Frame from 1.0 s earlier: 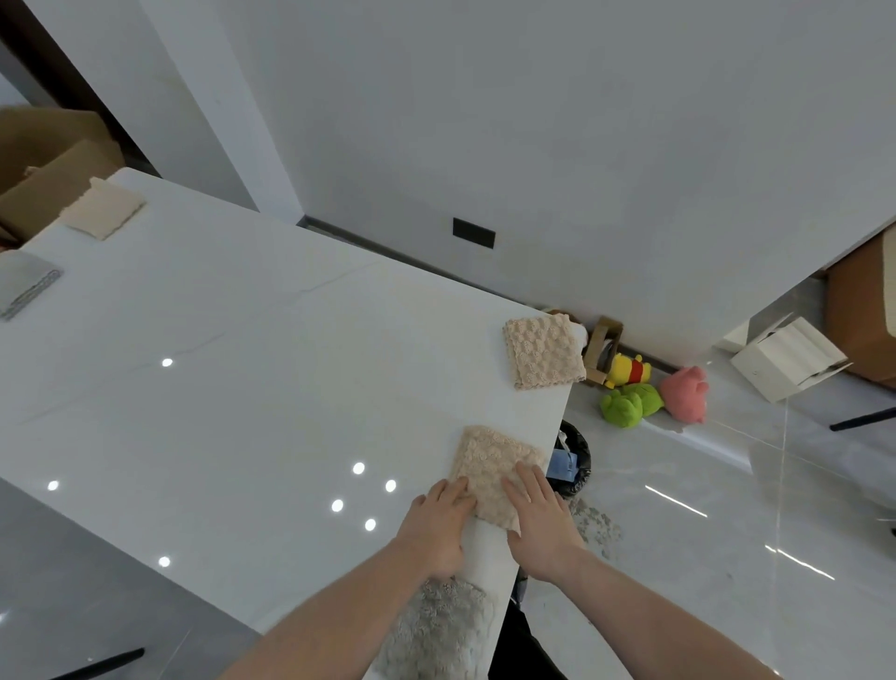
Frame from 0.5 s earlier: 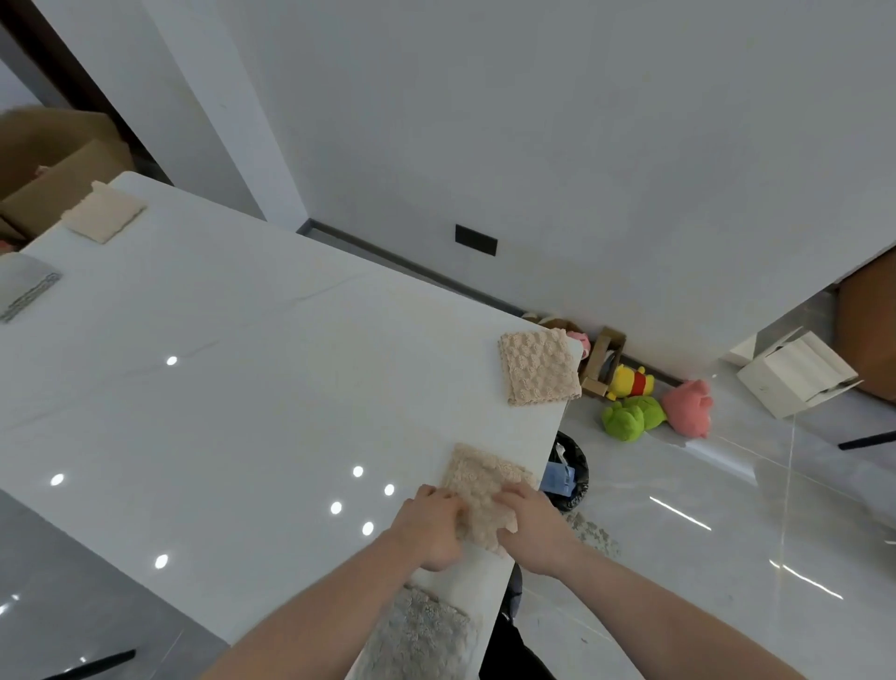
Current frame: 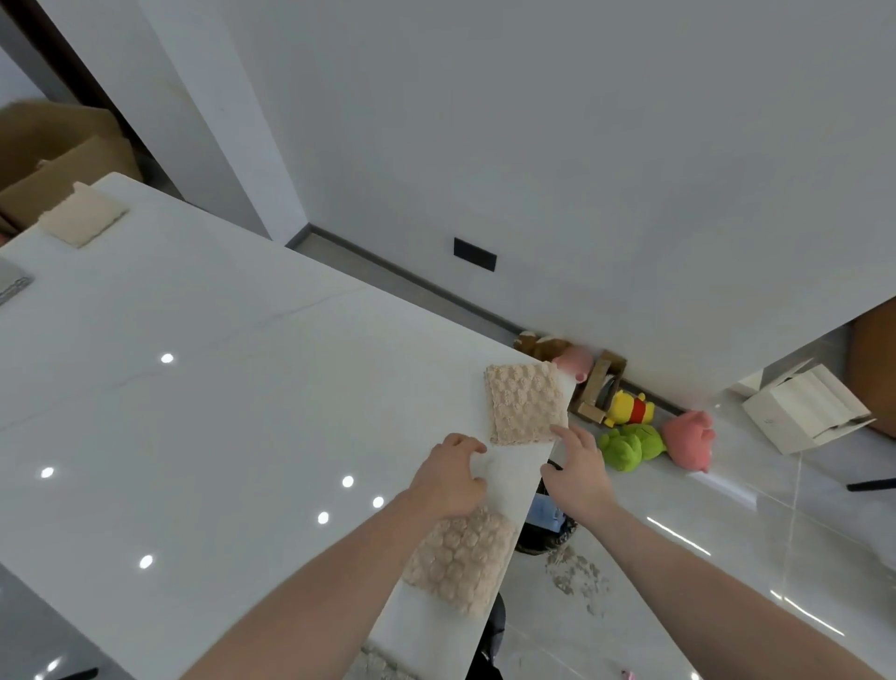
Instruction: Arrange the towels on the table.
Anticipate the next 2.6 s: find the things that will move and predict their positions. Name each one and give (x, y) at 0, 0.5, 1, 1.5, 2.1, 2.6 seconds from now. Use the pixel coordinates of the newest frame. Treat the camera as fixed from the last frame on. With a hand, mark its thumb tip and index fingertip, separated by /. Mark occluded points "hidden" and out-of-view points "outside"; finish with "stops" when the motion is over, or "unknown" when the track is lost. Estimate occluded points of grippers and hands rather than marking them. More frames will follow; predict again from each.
gray textured folded towel: (378, 669) hidden hidden hidden outside (394, 669)
left hand: (477, 477)/(483, 446) (521, 458)/(514, 428) (502, 434)/(495, 402) (480, 455)/(482, 414) outside/(339, 676) outside
right hand: (550, 472)/(552, 429) (550, 456)/(555, 418) (532, 466)/(538, 423) (529, 466)/(530, 418) outside/(408, 662) outside

